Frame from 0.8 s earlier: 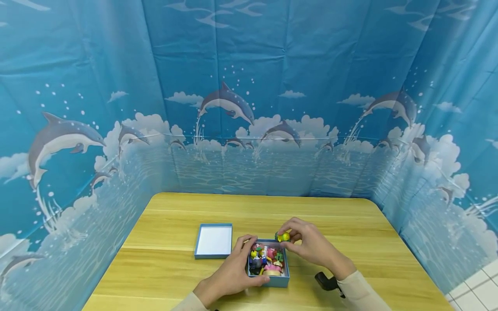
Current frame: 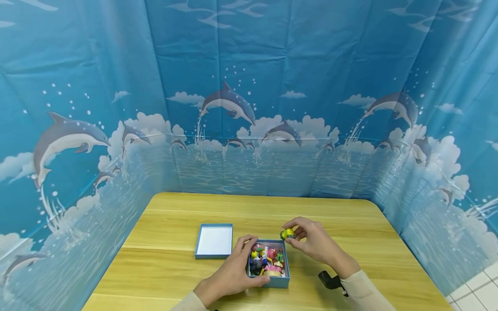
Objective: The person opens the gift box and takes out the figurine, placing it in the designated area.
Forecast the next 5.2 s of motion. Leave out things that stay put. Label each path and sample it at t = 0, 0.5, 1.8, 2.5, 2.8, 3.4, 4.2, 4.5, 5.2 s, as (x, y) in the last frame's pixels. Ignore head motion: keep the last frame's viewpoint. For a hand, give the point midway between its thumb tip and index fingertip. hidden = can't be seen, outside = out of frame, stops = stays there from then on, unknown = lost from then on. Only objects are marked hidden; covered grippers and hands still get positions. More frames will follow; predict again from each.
small yellow and green figurine: (287, 234) (290, 233) (297, 239) stops
right hand: (292, 235) (295, 234) (301, 240) (300, 241) (300, 241) (299, 242) (295, 238) (292, 238) (284, 244)

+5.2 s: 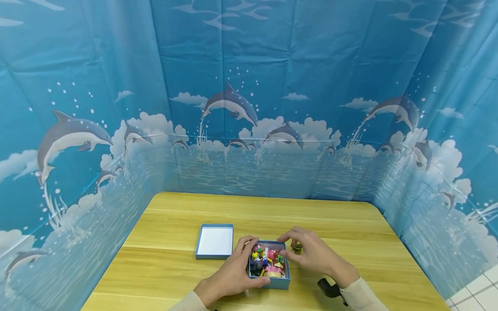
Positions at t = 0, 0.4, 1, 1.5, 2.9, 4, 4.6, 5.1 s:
right hand: (286, 246) (282, 255) (276, 265) (275, 270) stops

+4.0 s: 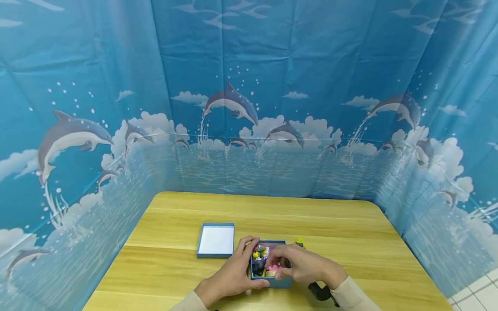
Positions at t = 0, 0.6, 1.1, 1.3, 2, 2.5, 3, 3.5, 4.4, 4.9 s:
pink figurine in a tan basket: (273, 270) (274, 270) (274, 268) (275, 267) (276, 261) (276, 256) (277, 253) (278, 253) (283, 250) (289, 247)
right hand: (278, 273) (279, 271) (277, 269) (278, 268) (279, 264) (281, 261) (280, 257) (282, 253) (287, 251) (290, 250)

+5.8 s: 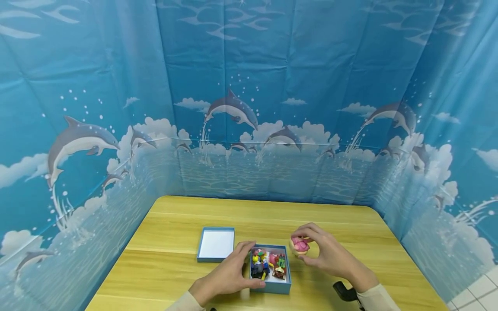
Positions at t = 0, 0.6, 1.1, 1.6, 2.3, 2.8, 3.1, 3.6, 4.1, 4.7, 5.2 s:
pink figurine in a tan basket: (300, 245) (304, 243) (308, 242) (312, 240) (315, 243) (317, 245) (318, 245) stops
right hand: (303, 247) (308, 244) (311, 243) (315, 241) (318, 243) (320, 244) (321, 245) (321, 248) stops

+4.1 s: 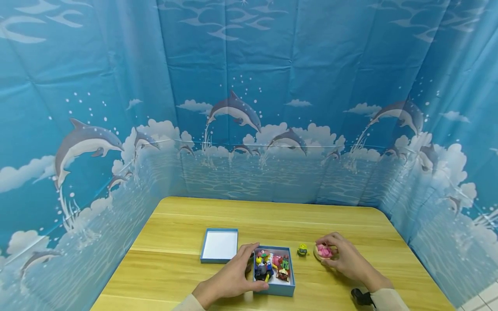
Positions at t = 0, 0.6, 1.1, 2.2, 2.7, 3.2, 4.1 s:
right hand: (325, 253) (324, 253) (323, 252) (318, 243) (308, 246) (301, 249) (288, 262)

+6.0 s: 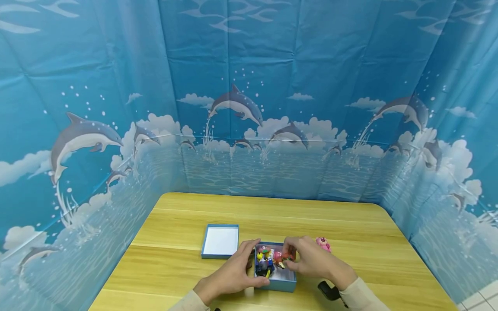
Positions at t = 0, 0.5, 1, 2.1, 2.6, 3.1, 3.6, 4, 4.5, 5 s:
brown and green figurine: (287, 258) (289, 254) (289, 251) (290, 245) (289, 244) (289, 244) (293, 241) (298, 241) (306, 238) (312, 238)
right hand: (291, 261) (293, 257) (297, 254) (290, 244) (287, 244) (289, 241) (293, 238) (299, 235) (309, 234) (315, 235)

